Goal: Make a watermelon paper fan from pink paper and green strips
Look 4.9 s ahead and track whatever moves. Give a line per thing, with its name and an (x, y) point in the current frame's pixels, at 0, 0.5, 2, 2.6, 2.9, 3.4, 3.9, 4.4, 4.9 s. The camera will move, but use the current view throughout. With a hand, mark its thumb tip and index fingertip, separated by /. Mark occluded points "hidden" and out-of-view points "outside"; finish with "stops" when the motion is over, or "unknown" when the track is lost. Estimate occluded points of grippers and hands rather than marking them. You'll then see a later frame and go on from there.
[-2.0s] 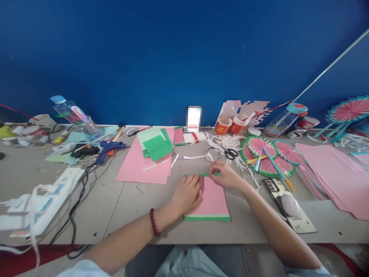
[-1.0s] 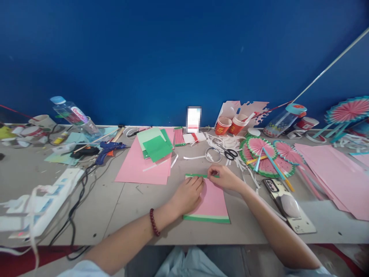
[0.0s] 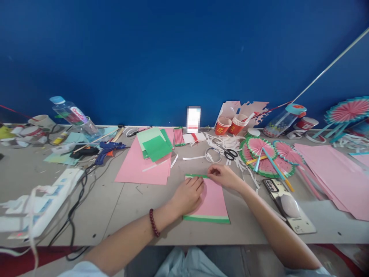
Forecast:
pink paper with green edge strips: (206, 198) (206, 198) (212, 201) (213, 202) (214, 202) stops
left hand: (199, 194)/(205, 184) (199, 194)/(205, 184) (203, 197)/(206, 192) (205, 197)/(206, 195) (203, 198)/(206, 190) (206, 203)/(207, 189) (201, 195)/(201, 188) stops
right hand: (209, 175)/(210, 177) (208, 177)/(206, 179) (203, 172)/(203, 171) (202, 174)/(200, 172) (201, 174)/(199, 172) (201, 176)/(198, 173) (201, 176)/(198, 173) (203, 175)/(198, 173) (206, 174)/(200, 171)

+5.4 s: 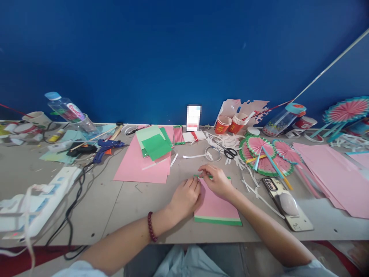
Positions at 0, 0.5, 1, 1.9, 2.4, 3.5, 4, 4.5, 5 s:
left hand: (199, 193)/(200, 186) (200, 194)/(200, 187) (199, 193)/(200, 188) (199, 193)/(201, 187) (197, 193)/(200, 185) (197, 191)/(202, 185) (196, 191)/(201, 183) (196, 185)/(200, 175) (194, 183)/(198, 167)
right hand: (205, 175)/(199, 173) (207, 175)/(200, 173) (207, 177)/(200, 176) (208, 177)/(201, 176) (212, 174)/(205, 172) (212, 175)/(204, 175) (212, 176)/(204, 175) (210, 167)/(205, 165) (208, 167)/(204, 167)

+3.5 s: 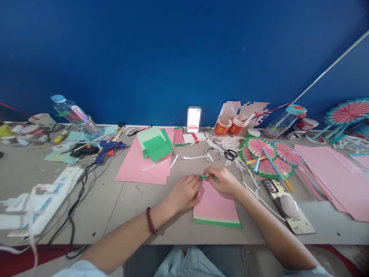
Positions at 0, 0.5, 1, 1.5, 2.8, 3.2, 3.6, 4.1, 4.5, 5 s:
pink paper with green edge strips: (215, 200) (215, 200) (214, 201) (210, 204) (190, 180) (195, 184) stops
left hand: (197, 192)/(202, 186) (196, 192)/(201, 185) (196, 187)/(200, 176) (194, 184)/(198, 168) (176, 159)/(175, 166) (184, 163)/(184, 166) (186, 165)/(187, 165) (181, 162)/(183, 161) (182, 163)/(177, 174) (181, 163)/(180, 172)
right hand: (212, 177)/(204, 176) (212, 177)/(204, 176) (211, 168)/(205, 166) (208, 168)/(204, 168) (212, 166)/(208, 164) (208, 168)/(204, 158) (197, 180)/(190, 172) (211, 163)/(211, 156) (210, 163)/(212, 168) (210, 163)/(213, 169)

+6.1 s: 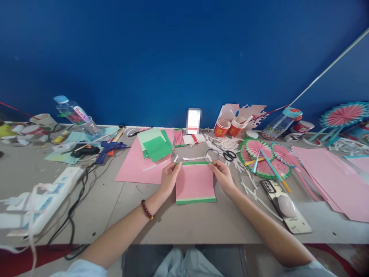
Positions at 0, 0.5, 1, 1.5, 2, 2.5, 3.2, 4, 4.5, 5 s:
pink paper with green edge strips: (195, 182) (197, 188) (196, 191) (197, 196) (198, 209) (195, 195) (196, 163) (192, 170) stops
left hand: (181, 163)/(178, 173) (185, 166)/(182, 174) (184, 165)/(182, 173) (187, 168)/(185, 173) (196, 176)/(187, 186) (188, 170)/(188, 179) (175, 171)/(180, 170) (180, 187)/(184, 187) (183, 184)/(186, 185) (185, 182)/(186, 184)
right hand: (209, 164)/(213, 170) (210, 166)/(210, 170) (214, 160)/(210, 170) (217, 157)/(217, 160) (204, 172)/(200, 171) (204, 170)/(207, 172) (221, 169)/(215, 166) (211, 185)/(206, 183) (212, 182)/(210, 185) (212, 180)/(212, 183)

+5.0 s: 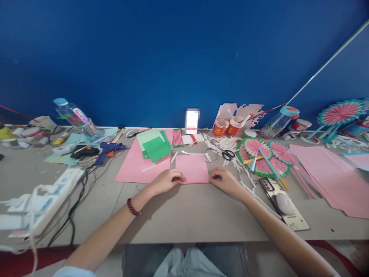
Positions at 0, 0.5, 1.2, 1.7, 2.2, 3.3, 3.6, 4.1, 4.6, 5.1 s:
left hand: (184, 182)/(185, 184) (184, 181)/(184, 184) (184, 181)/(184, 182) (183, 180)/(183, 180) (182, 184)/(184, 188) (191, 201)/(189, 185) (191, 202)/(190, 184) (190, 201)/(190, 184) (188, 200)/(190, 183) (187, 199)/(186, 184)
right hand: (211, 179)/(210, 182) (210, 180)/(211, 182) (210, 180)/(212, 183) (211, 180)/(211, 180) (210, 186)/(207, 187) (207, 200)/(202, 185) (206, 200)/(201, 185) (203, 198)/(198, 185) (203, 199)/(197, 185) (208, 198)/(203, 185)

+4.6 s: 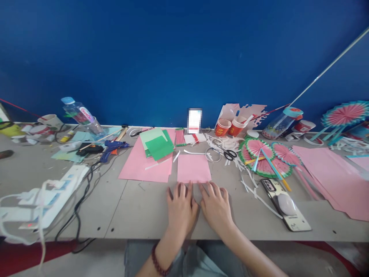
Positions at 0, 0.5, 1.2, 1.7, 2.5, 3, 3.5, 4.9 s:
left hand: (190, 198)/(192, 182) (188, 198)/(188, 183) (188, 196)/(187, 183) (184, 189)/(185, 188) (201, 182)/(200, 182) (199, 181)/(199, 183) (200, 182)/(199, 185) (203, 182)/(203, 181)
right hand: (205, 198)/(199, 184) (209, 197)/(205, 184) (210, 198)/(206, 184) (214, 185)/(209, 180) (211, 178)/(207, 177) (209, 181)/(206, 180) (210, 181)/(207, 183) (210, 182)/(208, 184)

